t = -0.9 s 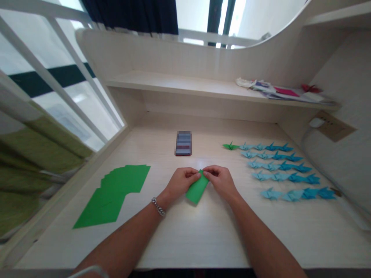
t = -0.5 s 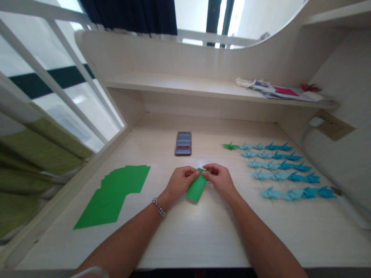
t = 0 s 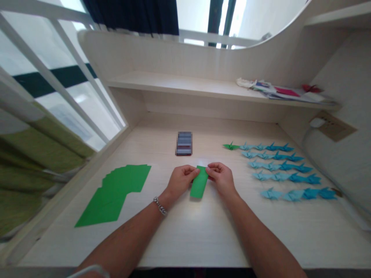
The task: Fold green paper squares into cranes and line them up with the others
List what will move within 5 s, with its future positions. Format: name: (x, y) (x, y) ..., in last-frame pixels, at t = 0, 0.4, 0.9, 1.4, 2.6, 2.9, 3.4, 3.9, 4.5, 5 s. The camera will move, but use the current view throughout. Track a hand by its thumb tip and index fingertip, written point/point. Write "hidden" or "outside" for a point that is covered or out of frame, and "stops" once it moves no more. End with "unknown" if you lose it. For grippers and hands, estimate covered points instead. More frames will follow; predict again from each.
folded green origami paper: (199, 183) (199, 183) (199, 181) (197, 177) (201, 169) (200, 168) (199, 167) (196, 164) (203, 179) (202, 182)
left hand: (201, 172)/(200, 174) (201, 171)/(200, 174) (200, 170)/(199, 173) (197, 167)/(196, 168) (202, 170)/(199, 178) (200, 169)/(198, 176) (199, 168)/(197, 175) (196, 166)/(194, 173) (199, 168)/(199, 173) (201, 171)/(200, 177)
right hand: (206, 169)/(209, 167) (207, 168)/(208, 166) (206, 167)/(205, 170) (200, 171)/(201, 175) (204, 170)/(203, 173) (202, 171)/(202, 176) (201, 171)/(201, 176) (206, 171)/(203, 165) (206, 170)/(205, 171) (206, 168)/(206, 174)

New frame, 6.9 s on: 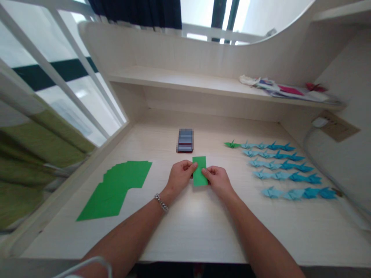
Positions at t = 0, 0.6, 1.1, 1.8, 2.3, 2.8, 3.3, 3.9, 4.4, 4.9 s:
folded green origami paper: (200, 171) (198, 182) (197, 177) (200, 174) (208, 172) (202, 173) (201, 179) (197, 180) (198, 181) (199, 183)
left hand: (199, 166)/(197, 170) (196, 164)/(193, 159) (196, 164)/(190, 159) (198, 168)/(197, 164) (193, 171)/(194, 176) (205, 166)/(205, 168) (205, 172)/(204, 171) (202, 172)/(204, 170) (201, 172)/(204, 170) (204, 176)/(205, 173)
right hand: (202, 170)/(203, 175) (202, 179)/(202, 183) (206, 176)/(204, 177) (206, 167)/(207, 170) (216, 163)/(216, 165) (209, 165)/(209, 166) (209, 171)/(209, 170) (212, 174)/(208, 169) (211, 175)/(209, 171) (207, 175)/(205, 174)

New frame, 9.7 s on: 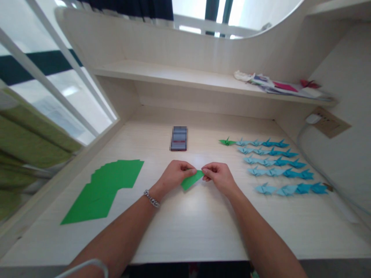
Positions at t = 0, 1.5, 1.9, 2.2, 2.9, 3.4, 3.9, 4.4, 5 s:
folded green origami paper: (192, 180) (195, 179) (193, 174) (190, 169) (199, 172) (198, 164) (198, 173) (196, 176) (194, 181)
left hand: (197, 172)/(196, 173) (198, 172)/(198, 175) (192, 166)/(192, 169) (190, 162)/(189, 165) (188, 167)/(189, 170) (195, 167)/(195, 168) (195, 171)/(196, 172) stops
right hand: (201, 170)/(201, 171) (201, 175)/(200, 177) (207, 176)/(204, 177) (208, 169)/(206, 170) (211, 167)/(212, 169) (204, 169)/(207, 175) (203, 170)/(204, 172) (203, 172)/(200, 172) (202, 172)/(199, 171)

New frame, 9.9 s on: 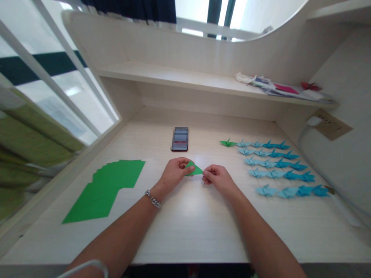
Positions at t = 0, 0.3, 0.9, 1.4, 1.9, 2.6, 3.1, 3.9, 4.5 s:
folded green origami paper: (195, 170) (196, 172) (199, 179) (193, 168) (197, 172) (202, 173) (201, 169) (203, 168) (204, 171)
left hand: (197, 169)/(194, 166) (198, 170)/(196, 169) (200, 170)/(199, 173) (193, 161)/(192, 162) (197, 164)/(197, 168) (207, 182)/(202, 174) (201, 175)/(198, 169) (200, 166)/(200, 168) (200, 167)/(200, 167)
right hand: (202, 172)/(204, 176) (202, 172)/(203, 176) (203, 177)/(203, 179) (205, 169)/(205, 171) (205, 167)/(206, 170) (207, 164)/(207, 168) (206, 164)/(206, 166) (203, 169)/(203, 166) (202, 172)/(203, 168)

